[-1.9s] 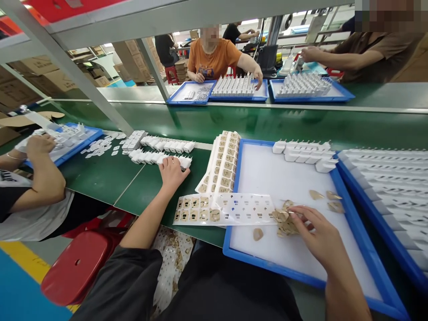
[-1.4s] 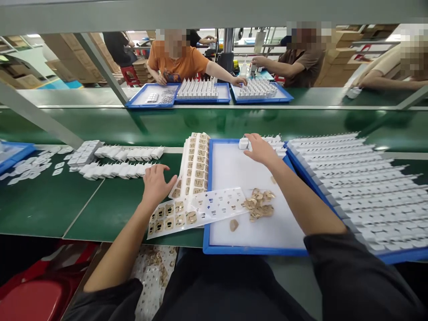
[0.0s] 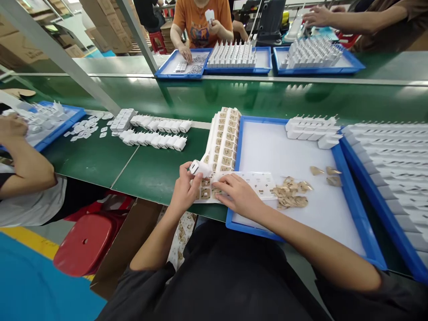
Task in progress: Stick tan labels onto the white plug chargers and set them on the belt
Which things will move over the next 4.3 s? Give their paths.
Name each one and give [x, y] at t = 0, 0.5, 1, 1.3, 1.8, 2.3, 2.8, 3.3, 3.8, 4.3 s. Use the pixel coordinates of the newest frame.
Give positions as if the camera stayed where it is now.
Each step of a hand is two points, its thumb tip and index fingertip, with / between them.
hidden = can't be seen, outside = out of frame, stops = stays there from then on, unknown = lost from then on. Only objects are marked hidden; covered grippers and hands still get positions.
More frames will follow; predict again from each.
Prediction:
white plug charger: [199, 169] [201, 170] [202, 170] [230, 180] [261, 193] [266, 194] [265, 193] [263, 192] stops
tan label: hidden hidden hidden [249, 207] [264, 197] [268, 196] [266, 194] [263, 193] [260, 192] [257, 191]
left hand: [201, 172]/[196, 166] [202, 171]/[198, 168] [204, 173]/[199, 168] [234, 189]/[225, 173] [261, 199]/[259, 179] [262, 202]/[262, 183] [261, 201]/[264, 183] [258, 200]/[261, 182] [256, 197]/[261, 182] [253, 195]/[260, 182]
right hand: [216, 195]/[212, 187] [212, 191]/[212, 189] [238, 205]/[236, 207] [258, 201]/[259, 202] [274, 192]/[274, 190] [278, 191]/[278, 190] [275, 189]/[278, 190] [272, 188]/[275, 188] [265, 188]/[271, 187] [256, 189]/[262, 184]

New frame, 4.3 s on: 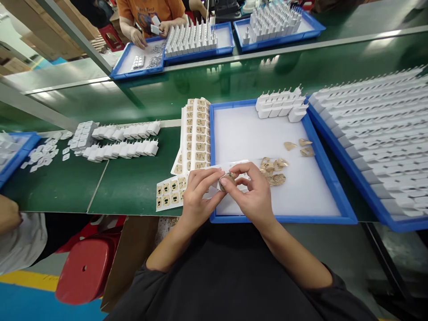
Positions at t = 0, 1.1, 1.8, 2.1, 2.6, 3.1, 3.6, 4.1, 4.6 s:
white plug charger: [225, 182] [224, 187] [223, 188] [224, 191] [224, 190] [225, 190] [225, 190] [176, 165] [157, 148]
tan label: [225, 182] [224, 190] [223, 191] [224, 194] [224, 195] [226, 193] [226, 193] [258, 174] hidden
left hand: [224, 185]/[225, 173] [227, 189]/[218, 185] [226, 191]/[217, 186] [231, 196]/[221, 184] [226, 192]/[224, 189] [226, 193]/[223, 190] [228, 192]/[223, 187] [184, 170]/[176, 157] [163, 153]/[156, 148]
right hand: [223, 180]/[228, 173] [228, 181]/[222, 178] [225, 188]/[223, 179] [232, 188]/[228, 190] [228, 188]/[230, 185] [231, 184]/[230, 184] [232, 183]/[229, 182] [263, 172]/[259, 168] [266, 168]/[263, 166]

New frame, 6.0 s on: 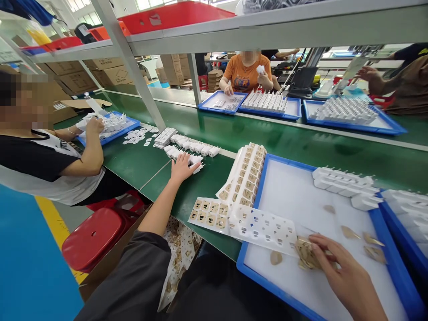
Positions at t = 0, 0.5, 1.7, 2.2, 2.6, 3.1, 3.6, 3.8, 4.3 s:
bunch of white plug chargers: [336, 182] [336, 182] [336, 182] [336, 182] [350, 188] [335, 186] [305, 214] [300, 221] [301, 221]
left hand: [198, 163]/[189, 155] [205, 165]/[202, 156] [230, 160]/[230, 158] [310, 186]/[313, 165] [355, 201]/[358, 178] [342, 198]/[349, 180] [306, 223]/[318, 208] [298, 231]/[314, 218] [298, 236]/[320, 212]

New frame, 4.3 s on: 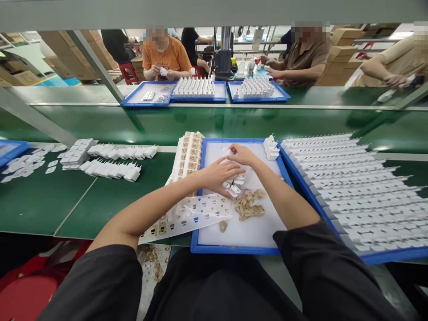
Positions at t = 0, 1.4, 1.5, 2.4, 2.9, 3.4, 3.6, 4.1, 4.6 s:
partly used label sheet: [186, 217] [123, 204] [142, 198] [257, 213] [259, 227] [249, 225] stops
white plug charger: [229, 153] [252, 207] hidden hidden hidden [257, 205] [257, 205] [261, 212] [233, 200]
tan label: hidden hidden hidden [241, 205] [226, 208] [252, 228] [253, 242] [249, 240] [248, 232]
left hand: [232, 198]/[243, 172] [80, 231]/[52, 233] [119, 231]/[100, 229] [219, 208]/[216, 197] [217, 203]/[217, 199] [210, 200]/[213, 192] [248, 206]/[250, 200] [257, 216]/[261, 208] [233, 211]/[233, 194]
right hand: [229, 157]/[228, 152] [249, 213]/[250, 197] [243, 221]/[237, 195] [286, 219]/[287, 208] [224, 207]/[218, 206] [252, 226]/[251, 228] [259, 235]/[258, 236] [256, 234]/[256, 235] [256, 229]/[254, 229]

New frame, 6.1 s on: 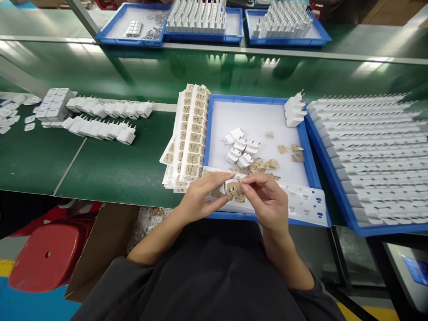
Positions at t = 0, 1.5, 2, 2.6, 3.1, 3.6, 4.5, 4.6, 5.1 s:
white plug charger: hidden [230, 188] [230, 186] [226, 181] [231, 182] [228, 183] [201, 168] [182, 162] [141, 135]
tan label: [234, 189] [231, 188] [229, 187] [225, 182] [229, 183] [225, 185] [263, 179] hidden hidden
right hand: [245, 184]/[242, 183] [238, 185]/[240, 183] [234, 183]/[234, 178] [229, 186]/[228, 172] [223, 183]/[230, 174] [231, 177]/[229, 175] [265, 179]/[264, 177] [274, 169]/[274, 164] [273, 168]/[271, 161]

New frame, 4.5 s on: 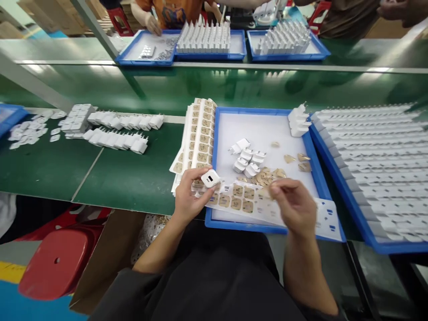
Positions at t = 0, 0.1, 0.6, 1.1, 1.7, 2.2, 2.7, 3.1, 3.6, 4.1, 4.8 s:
white plug charger: [211, 178] [192, 172] [154, 146] stops
white plug charger: hidden hidden hidden hidden hidden hidden [257, 162] [262, 177] [245, 192] [239, 196] [239, 197]
tan label: [249, 193] [249, 193] [249, 193] [246, 193] [243, 194] [252, 192] [260, 202] [266, 203] [250, 213] [247, 199] [244, 198]
left hand: [213, 186]/[208, 170] [195, 177]/[188, 162] [153, 151]/[153, 143] [210, 174]/[212, 168] [238, 189]/[238, 192] [232, 182]/[231, 185] [258, 170]/[259, 167] [262, 187]/[260, 169] [245, 206]/[233, 189] [239, 204]/[240, 187] [239, 204]/[239, 189]
right hand: [273, 190]/[273, 188] [282, 180]/[282, 175] [280, 179]/[279, 172] [248, 186]/[246, 184] [246, 193]/[240, 190] [258, 205]/[256, 206] [269, 201]/[268, 201] [274, 201]/[274, 202] [257, 208]/[258, 209] [256, 193]/[257, 194] [252, 191]/[253, 192]

